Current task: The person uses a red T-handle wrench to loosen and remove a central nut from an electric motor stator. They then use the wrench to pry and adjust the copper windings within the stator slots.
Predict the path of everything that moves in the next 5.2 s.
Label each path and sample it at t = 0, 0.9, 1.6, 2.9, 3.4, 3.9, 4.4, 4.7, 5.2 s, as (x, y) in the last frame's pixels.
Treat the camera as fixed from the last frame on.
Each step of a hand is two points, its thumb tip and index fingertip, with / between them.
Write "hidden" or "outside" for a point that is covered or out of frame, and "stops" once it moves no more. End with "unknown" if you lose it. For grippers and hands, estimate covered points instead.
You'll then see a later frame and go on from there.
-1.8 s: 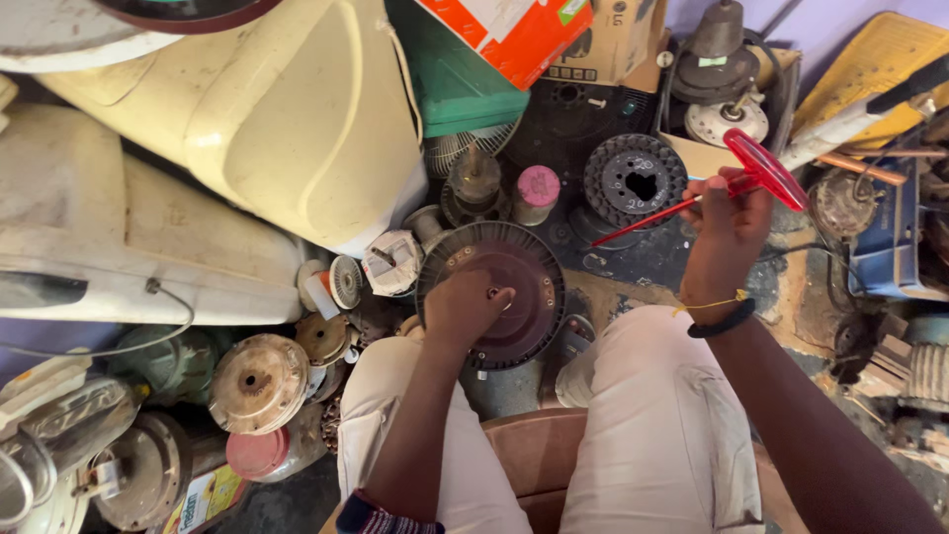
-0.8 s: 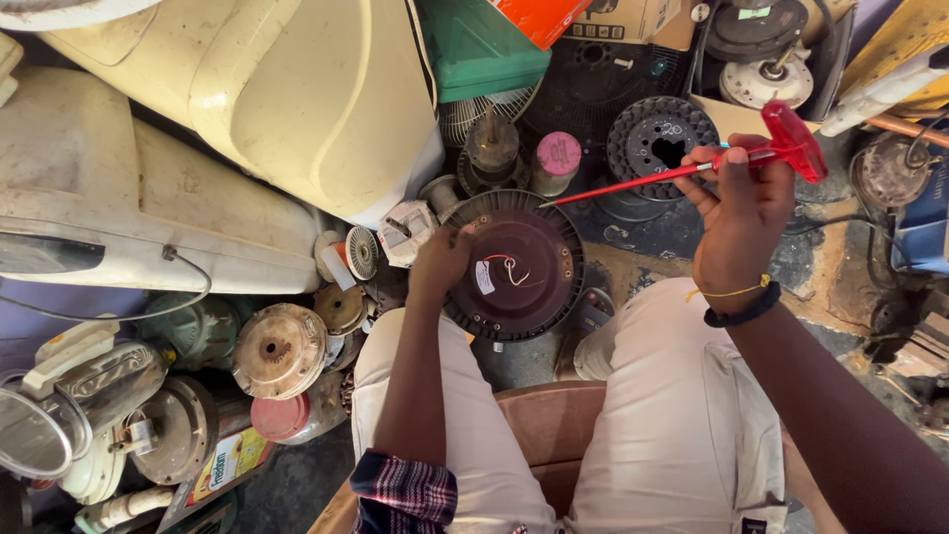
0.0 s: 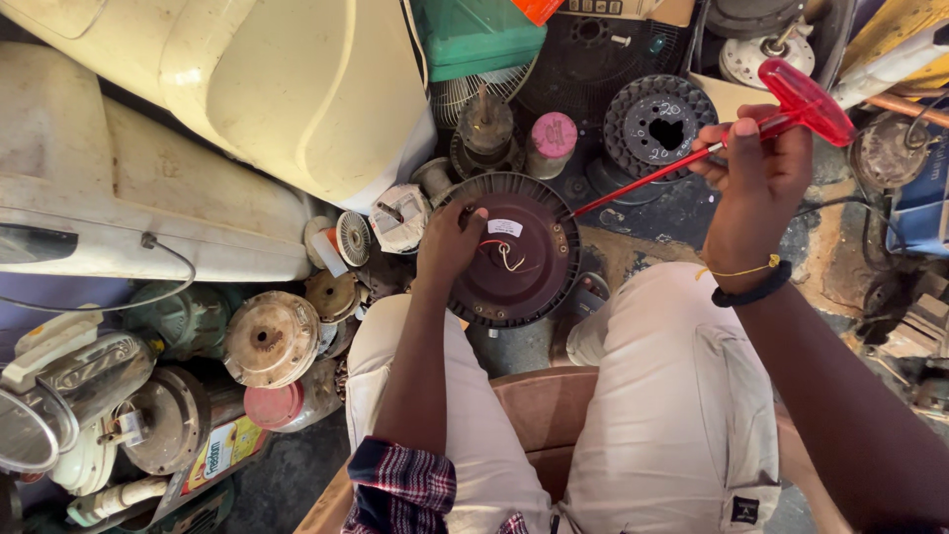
red T-handle wrench: (719, 145) (723, 147) (709, 145) (684, 181) (685, 182) (688, 175) (686, 177) (682, 178) (651, 187)
right hand: (749, 121)/(751, 112) (754, 118)/(751, 113) (717, 135)/(712, 129) (670, 190)/(666, 175) (670, 190)/(665, 175) (672, 184)/(668, 178) (671, 185)/(667, 177) (668, 186)/(664, 181) (631, 199)/(637, 169)

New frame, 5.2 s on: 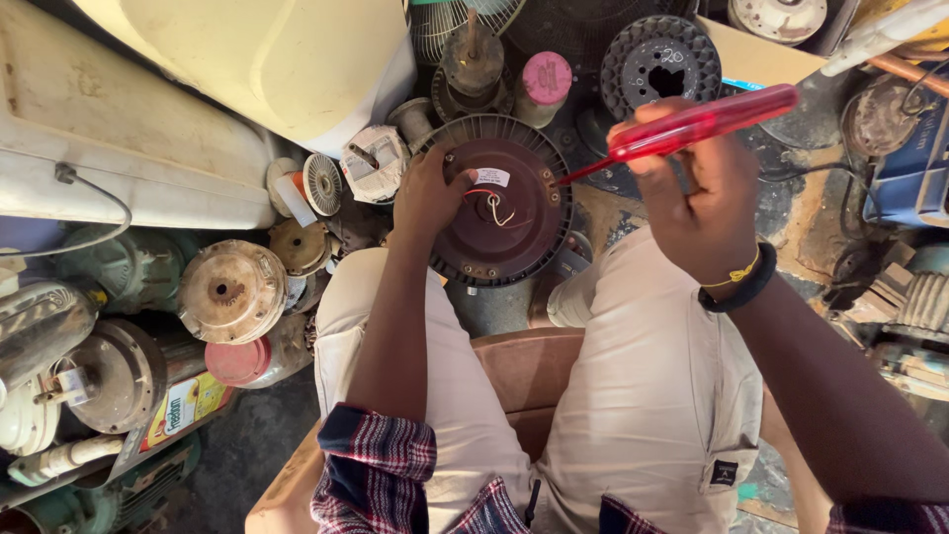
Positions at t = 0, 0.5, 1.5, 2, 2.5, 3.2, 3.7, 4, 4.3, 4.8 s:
red T-handle wrench: (660, 139) (641, 161) (709, 183) (713, 168) (667, 185) (760, 98) (724, 148) (698, 164) (705, 163) (728, 147)
left hand: (472, 174)/(447, 147) (477, 171)/(460, 136) (482, 166)/(472, 134) (483, 164)/(473, 133) (481, 165)/(471, 133) (467, 167)/(461, 139) (466, 167)/(465, 135) stops
right hand: (638, 153)/(646, 118) (602, 179)/(614, 154) (682, 203)/(682, 157) (682, 182)/(679, 141) (608, 176)/(630, 169) (792, 49)/(774, 65) (809, 79)/(753, 114) (781, 105)/(735, 127) (795, 110)/(746, 130) (837, 102)/(777, 119)

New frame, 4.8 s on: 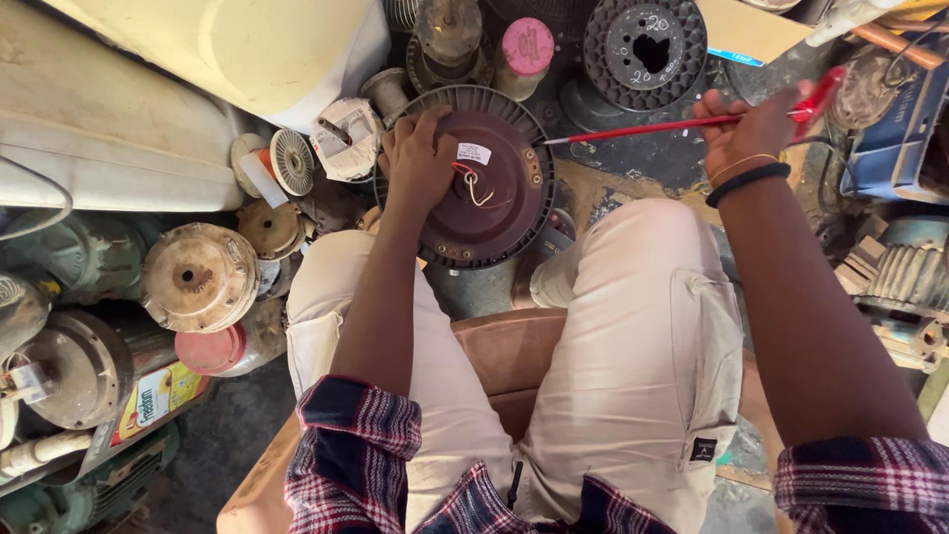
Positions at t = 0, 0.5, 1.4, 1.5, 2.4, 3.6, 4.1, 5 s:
red T-handle wrench: (712, 122) (691, 137) (730, 120) (738, 121) (724, 140) (711, 98) (701, 89) (647, 106)
round maroon finned motor housing: (467, 177) (464, 181) (479, 179) (479, 179) (478, 179) (486, 185) (474, 186) (476, 186)
left hand: (448, 139)/(446, 106) (461, 144)/(466, 112) (481, 148)/(492, 120) (480, 147)/(490, 121) (481, 148)/(489, 120) (446, 128)/(426, 115) (479, 139)/(476, 131) (492, 166)/(477, 162)
right hand: (822, 74)/(761, 92) (782, 66)/(729, 100) (844, 43)/(784, 78) (853, 43)/(785, 80) (818, 68)/(754, 101) (713, 63)/(697, 74) (704, 59)/(689, 62) (627, 99)/(622, 85)

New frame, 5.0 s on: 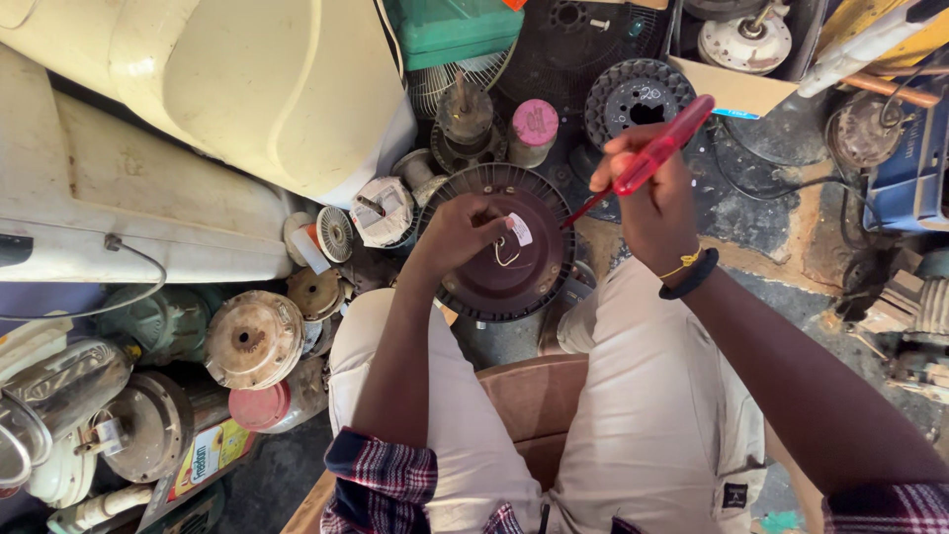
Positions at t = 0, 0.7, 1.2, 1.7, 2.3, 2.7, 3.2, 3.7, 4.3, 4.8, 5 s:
red T-handle wrench: (641, 163) (642, 158) (679, 142) (644, 153) (647, 154) (682, 174) (691, 155) (706, 149) (709, 134) (551, 253) (541, 263)
left hand: (510, 224)/(497, 221) (505, 250)/(499, 238) (509, 247)/(505, 235) (460, 196)/(427, 219) (454, 192)/(443, 188) (469, 211)/(457, 190) (472, 218)/(461, 192) (476, 219)/(465, 191) (439, 165)/(431, 150) (450, 168)/(447, 163) (460, 165)/(455, 159)
right hand: (621, 158)/(617, 147) (611, 153)/(617, 144) (663, 134)/(659, 131) (631, 144)/(630, 138) (634, 149)/(633, 142) (670, 167)/(653, 159) (679, 145)/(660, 143) (712, 141)/(691, 134) (707, 116)/(703, 114) (545, 236)/(549, 227) (535, 265)/(538, 258)

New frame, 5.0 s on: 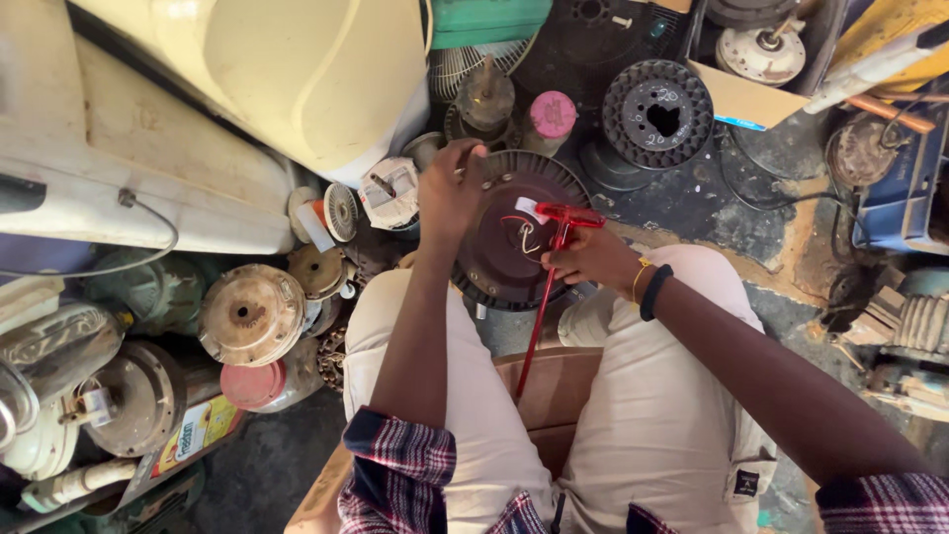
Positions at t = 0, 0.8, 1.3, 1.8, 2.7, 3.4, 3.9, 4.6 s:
red T-handle wrench: (556, 255) (556, 260) (556, 260) (556, 260) (556, 260) (547, 263) stops
left hand: (481, 149)/(476, 144) (366, 172)/(389, 147) (333, 339)/(367, 298) (338, 407)/(371, 351) (319, 423)/(346, 349) (551, 216)/(542, 185) (534, 251)/(531, 197) (546, 252)/(541, 195)
right hand: (547, 257)/(547, 251) (861, 229)/(803, 211) (873, 238)/(819, 223) (852, 218)/(806, 211) (891, 200)/(852, 198) (586, 234)/(586, 205) (567, 236)/(567, 210) (578, 221)/(584, 199)

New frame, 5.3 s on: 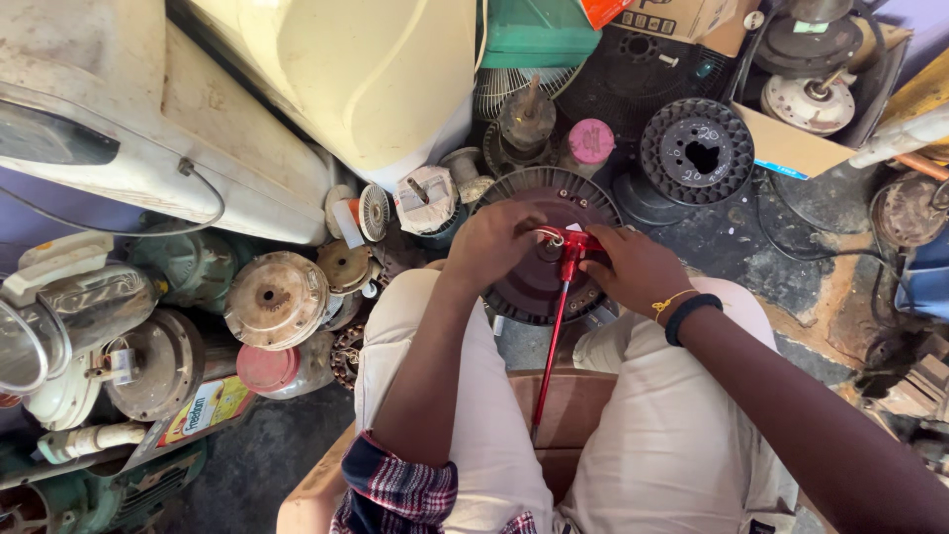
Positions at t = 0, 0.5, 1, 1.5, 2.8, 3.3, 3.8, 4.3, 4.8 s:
red T-handle wrench: (565, 286) (567, 289) (603, 248) (800, 186) (730, 289) (750, 296) (725, 274) (741, 268) (737, 262)
left hand: (540, 236)/(540, 219) (557, 253)/(560, 230) (545, 241)/(556, 232) (547, 240)/(551, 234) (551, 240)/(559, 234) (553, 239)/(557, 234) (555, 240)/(562, 235) stops
right hand: (586, 266)/(590, 227) (585, 252)/(596, 238) (649, 189)/(631, 197) (919, 215)/(897, 183) (839, 338)/(769, 258) (816, 258)/(701, 318) (795, 236)/(708, 276) (805, 216)/(716, 294) (802, 208)/(714, 290)

